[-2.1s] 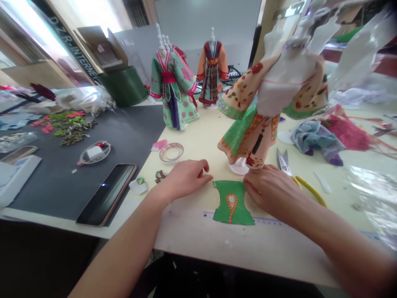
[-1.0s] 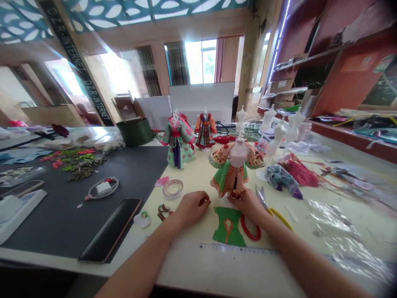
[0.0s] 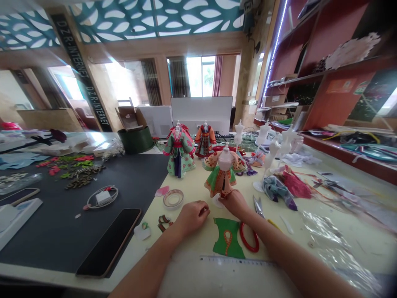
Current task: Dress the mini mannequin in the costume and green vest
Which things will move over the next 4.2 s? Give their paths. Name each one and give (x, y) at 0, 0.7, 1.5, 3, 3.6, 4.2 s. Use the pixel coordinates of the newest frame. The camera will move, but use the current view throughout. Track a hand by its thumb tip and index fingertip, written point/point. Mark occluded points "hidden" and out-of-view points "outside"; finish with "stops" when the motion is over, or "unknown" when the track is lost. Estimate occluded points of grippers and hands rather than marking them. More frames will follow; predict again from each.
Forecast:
small white tape roll: (173, 199) (173, 199) (173, 199) (225, 214) (226, 221) (224, 215)
left hand: (208, 210)/(209, 212) (215, 217)/(214, 218) (146, 210)/(153, 210) (225, 213)/(226, 214) (230, 223)/(230, 221) (221, 211)/(221, 204)
right hand: (219, 196)/(223, 196) (230, 209)/(232, 213) (228, 220)/(228, 222) (232, 207)/(229, 212) (227, 213)/(229, 228) (232, 209)/(233, 217)

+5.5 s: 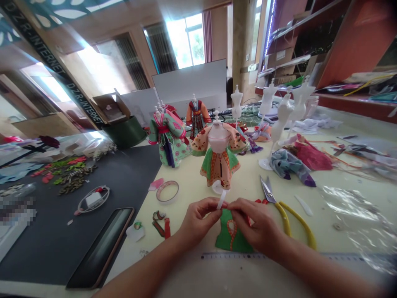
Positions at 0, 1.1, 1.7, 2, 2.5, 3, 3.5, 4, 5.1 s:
left hand: (225, 211)/(229, 207) (226, 214)/(229, 210) (227, 216)/(229, 222) (227, 218)/(230, 221) (226, 218)/(228, 220) (227, 218)/(228, 221) (226, 219)/(229, 220) (226, 219)/(228, 223) (226, 218)/(227, 212)
right hand: (233, 212)/(227, 213) (226, 217)/(225, 225) (231, 210)/(225, 206) (231, 210)/(225, 206) (231, 213)/(227, 212) (231, 213)/(231, 216) (230, 212)/(227, 213) (230, 212)/(227, 210) (232, 206)/(232, 212)

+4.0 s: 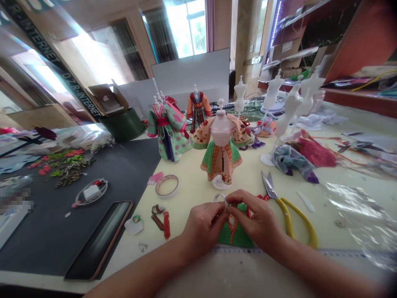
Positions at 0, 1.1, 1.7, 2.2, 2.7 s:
small white tape roll: (220, 201) (224, 201) (222, 201) (217, 197) (213, 195)
left hand: (227, 214)/(229, 218) (226, 213)/(228, 207) (224, 209)/(227, 208) (217, 202)/(220, 200) (215, 199)/(218, 197)
right hand: (231, 208)/(228, 205) (233, 202)/(234, 207) (235, 201)/(234, 208) (253, 179)/(252, 179) (271, 214)/(281, 207)

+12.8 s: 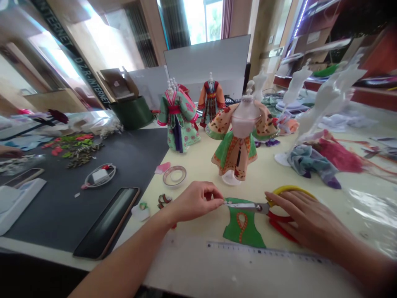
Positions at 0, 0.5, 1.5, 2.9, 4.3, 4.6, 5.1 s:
scissors with red and yellow handles: (267, 209) (265, 209) (274, 202) (274, 202) (281, 200) (282, 199) (293, 203)
left hand: (223, 201)/(224, 203) (224, 202)/(225, 205) (224, 197)/(225, 200) (225, 198)/(227, 203) (224, 197)/(224, 202) (225, 196)/(224, 201) (231, 198)/(230, 201)
right hand: (278, 211)/(266, 194) (277, 211)/(265, 195) (285, 208)/(276, 192) (286, 207)/(277, 192) (293, 209)/(283, 192) (295, 208)/(283, 194) (254, 204)/(247, 202)

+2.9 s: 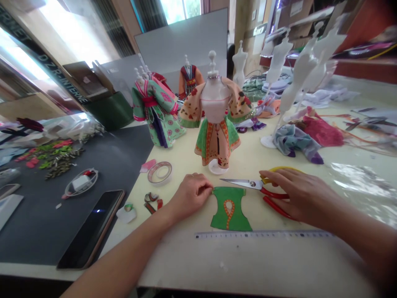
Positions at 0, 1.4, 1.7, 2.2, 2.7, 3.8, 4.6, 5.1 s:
scissors with red and yellow handles: (260, 185) (268, 183) (269, 182) (279, 184) stops
green fabric vest: (230, 209) (230, 209) (230, 209) (230, 209) (230, 209) (237, 212) (239, 218) (239, 219)
left hand: (211, 188)/(213, 193) (210, 188)/(210, 193) (211, 187)/(210, 191) (214, 188)/(214, 191) (212, 186)/(215, 189) (241, 240)/(234, 213) (252, 255)/(233, 214) (248, 249)/(228, 220)
right hand: (271, 189)/(261, 175) (278, 190)/(269, 174) (280, 189)/(269, 176) (236, 191)/(230, 190) (220, 189)/(218, 192) (223, 189)/(223, 192) (223, 193)/(222, 200) (224, 191)/(219, 197)

